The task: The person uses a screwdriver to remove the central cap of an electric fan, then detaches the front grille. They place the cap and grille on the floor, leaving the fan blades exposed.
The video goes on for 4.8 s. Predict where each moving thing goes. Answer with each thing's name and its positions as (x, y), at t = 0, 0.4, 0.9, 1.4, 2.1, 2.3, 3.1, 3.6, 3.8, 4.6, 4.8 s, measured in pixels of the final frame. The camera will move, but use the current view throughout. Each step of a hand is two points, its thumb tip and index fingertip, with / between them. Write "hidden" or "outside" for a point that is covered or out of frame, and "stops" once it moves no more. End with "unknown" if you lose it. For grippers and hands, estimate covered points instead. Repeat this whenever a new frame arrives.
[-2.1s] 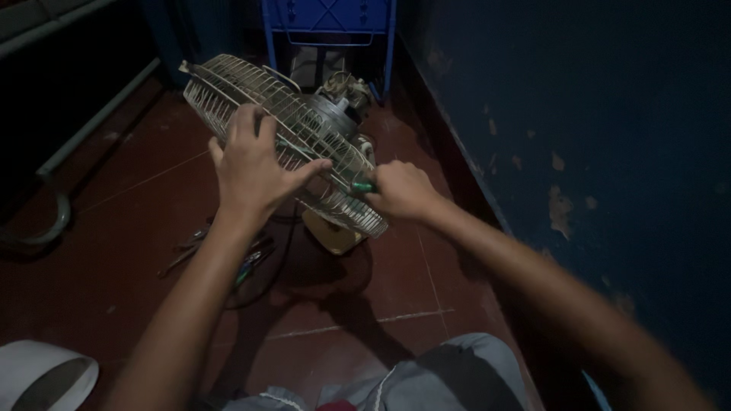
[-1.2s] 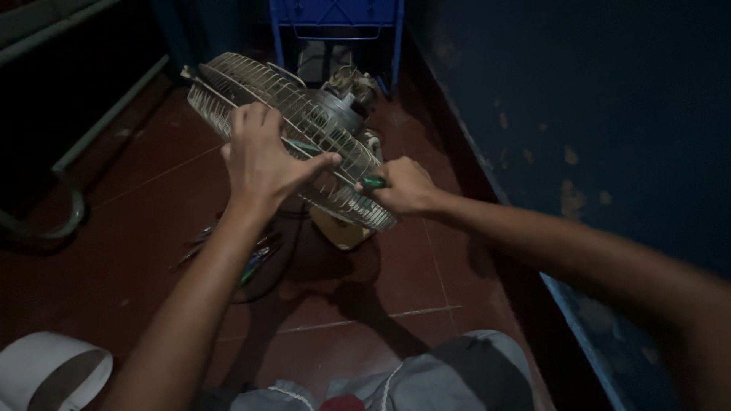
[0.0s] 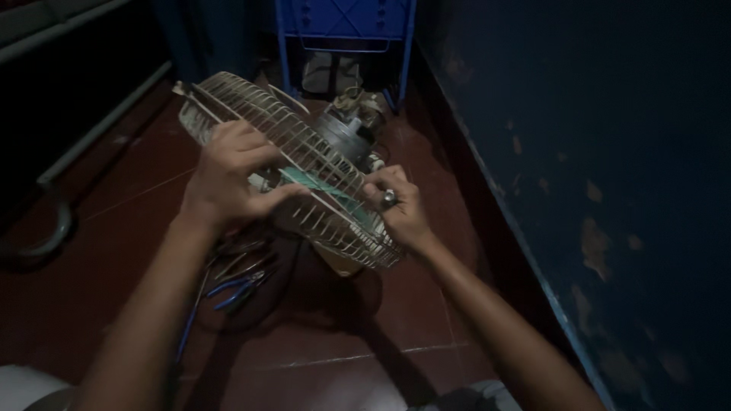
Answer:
white wire front grille: (267, 183) (252, 187) (264, 188) (271, 185) stops
short green-handled screwdriver: (388, 198) (348, 221) (364, 215) (374, 208) (386, 195) (389, 191) (386, 204) (293, 302) (305, 319) hidden hidden
blue-handled pliers: (238, 288) (238, 288) (238, 288) (238, 288) (238, 288) (238, 288) (238, 288) (238, 288) (227, 283) (246, 288) (252, 292)
left hand: (306, 192)/(280, 169) (269, 157)/(249, 167) (294, 181)/(264, 166) (306, 177)/(272, 175) (311, 146)/(278, 156) (310, 138)/(279, 147) (236, 146)/(222, 143) (247, 293)/(231, 278) (251, 307)/(237, 289) (262, 300)/(252, 304) (268, 306)/(266, 309)
right hand: (366, 189)/(359, 187) (324, 211)/(327, 200) (332, 212)/(343, 206) (341, 205)/(347, 207) (355, 189)/(354, 197) (360, 184)/(358, 194) (359, 188)/(353, 185) (292, 317)/(296, 303) (297, 325)/(301, 316) (279, 311)/(285, 301) (265, 290)/(272, 294)

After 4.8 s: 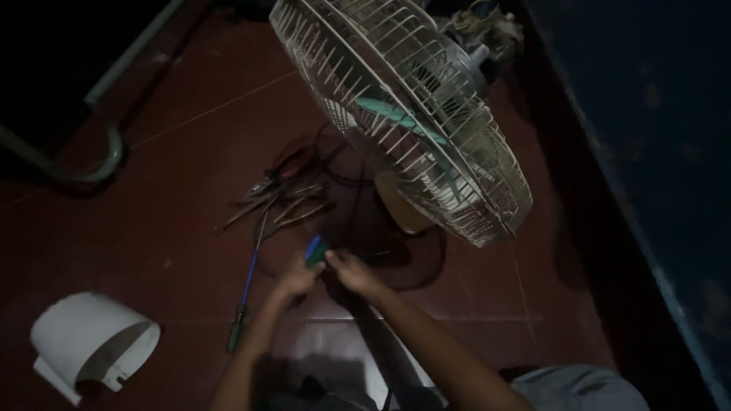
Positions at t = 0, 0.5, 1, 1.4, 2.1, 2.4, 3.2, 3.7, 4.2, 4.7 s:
blue-handled pliers: (314, 251) (298, 255) (319, 256) (363, 293) (670, 335) (620, 303) (580, 283) (588, 310) (597, 318) (597, 300)
left hand: (323, 264)/(320, 266) (305, 255)/(294, 263) (304, 252)/(312, 273) (321, 269)/(344, 273) (524, 296)/(526, 281) (517, 280)/(494, 252) (465, 216)/(458, 145) (471, 212)/(464, 155) (526, 258)/(516, 267) (483, 222)/(472, 166)
right hand: (326, 249)/(330, 253) (334, 241)/(327, 253) (324, 236)/(342, 240) (327, 281)/(369, 245) (514, 283)/(508, 276) (521, 273)/(530, 279) (502, 279)/(513, 275) (503, 301)/(523, 300) (511, 318)/(521, 298) (515, 303)/(506, 252)

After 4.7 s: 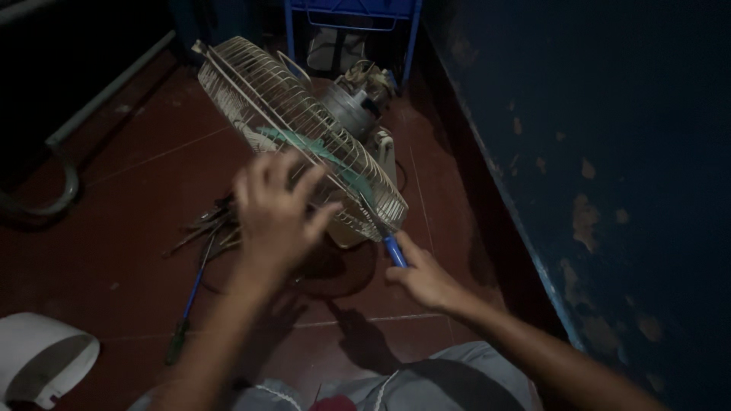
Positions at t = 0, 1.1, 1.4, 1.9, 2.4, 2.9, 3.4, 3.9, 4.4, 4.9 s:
blue-handled pliers: (389, 241) (388, 243) (384, 237) (376, 237) (392, 248) (393, 241) (420, 235) (399, 225) (378, 248) (368, 256)
left hand: (339, 205)/(322, 165) (373, 197)/(352, 166) (374, 193)/(352, 159) (375, 196)/(360, 164) (378, 180)/(362, 161) (353, 212)/(342, 187) (352, 195)/(337, 200) (336, 195)/(326, 203) (325, 223)/(321, 182) (324, 221)/(323, 184)
right hand: (388, 274)/(385, 239) (393, 280)/(391, 232) (384, 277)/(379, 251) (367, 266)/(375, 270) (392, 287)/(393, 256) (406, 278)/(404, 237) (433, 279)/(409, 246) (406, 261)/(386, 236) (389, 285)/(378, 262) (379, 293)/(380, 282)

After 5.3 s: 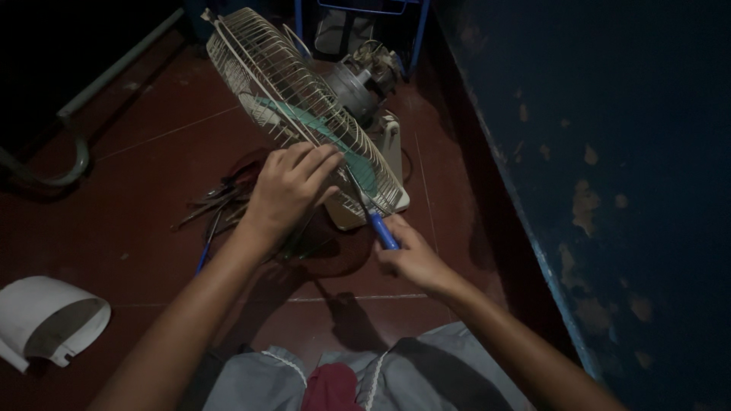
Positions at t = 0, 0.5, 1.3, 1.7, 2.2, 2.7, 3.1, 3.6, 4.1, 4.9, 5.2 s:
blue-handled pliers: (379, 225) (368, 220) (377, 218) (372, 213) (387, 202) (380, 212) (378, 214) (354, 226) (372, 221) (360, 214) (371, 221)
left hand: (334, 189)/(336, 154) (335, 191)/(339, 153) (333, 189)/(337, 154) (334, 189)/(338, 154) (335, 179)/(344, 152) (336, 175)/(329, 173) (341, 179)/(338, 150) (340, 182)/(334, 150) (336, 186)/(332, 145) (328, 190)/(332, 137) (330, 188)/(324, 140)
right hand: (378, 258)/(371, 234) (361, 252)/(363, 231) (376, 250)/(378, 219) (369, 243)/(371, 199) (373, 211)/(382, 208) (386, 243)/(374, 199) (387, 246)/(376, 197) (343, 262)/(363, 205) (377, 255)/(367, 196) (353, 237)/(346, 190) (364, 244)/(366, 191)

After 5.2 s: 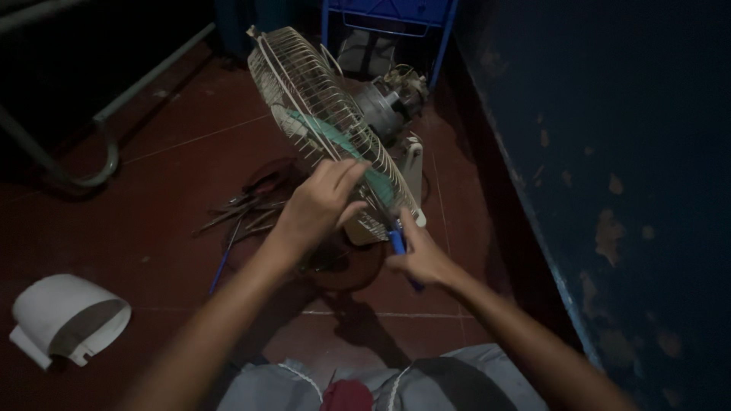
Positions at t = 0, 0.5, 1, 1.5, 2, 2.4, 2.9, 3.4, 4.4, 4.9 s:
blue-handled pliers: (396, 237) (390, 235) (399, 221) (391, 231) (379, 241) (377, 243) (376, 249) (360, 252) (337, 247) (330, 234)
left hand: (361, 204)/(359, 157) (380, 212)/(391, 223) (386, 224)/(389, 215) (374, 231)/(378, 223) (360, 245)/(371, 230) (362, 230)/(377, 232) (375, 218)/(375, 237) (363, 223)/(367, 238) (359, 228)/(365, 238) (330, 250)/(332, 220)
right hand: (389, 261)/(392, 208) (387, 261)/(389, 249) (385, 236)/(383, 228) (384, 258)/(379, 246) (373, 269)/(368, 250) (368, 265)/(375, 259) (385, 241)/(383, 228) (359, 212)/(343, 173) (349, 223)/(370, 178) (351, 232)/(370, 183)

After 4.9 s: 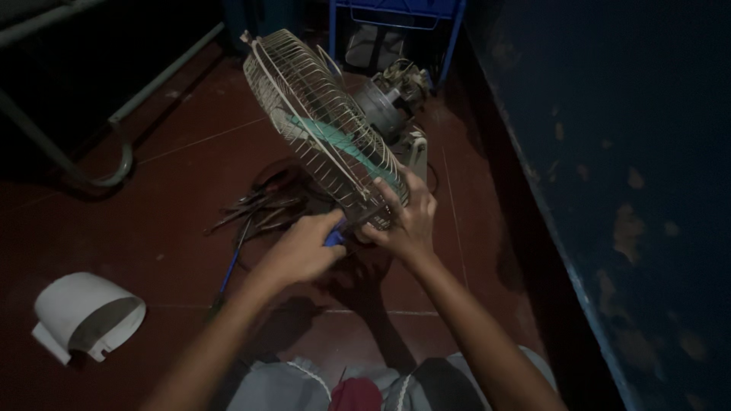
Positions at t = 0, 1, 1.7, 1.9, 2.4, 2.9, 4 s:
electric fan with teal blades: (348, 130) (351, 119) (358, 125) (355, 127) (362, 129) (364, 130) (375, 130)
white wire front grille: (303, 137) (308, 123) (315, 131) (305, 134) (314, 140) (320, 143) (335, 146)
blue-handled pliers: (338, 232) (251, 276) (250, 268) stops
left hand: (339, 248)/(342, 218) (266, 264)/(262, 270) (292, 183)/(283, 178) (293, 160)/(320, 161) (312, 166)/(332, 168) (297, 155)/(331, 159) (372, 208)/(351, 196)
right hand: (361, 229)/(379, 180) (365, 202)/(378, 189) (427, 200)/(429, 197) (436, 227)/(433, 227) (422, 230)/(420, 228) (416, 237)/(415, 227) (382, 215)/(410, 155)

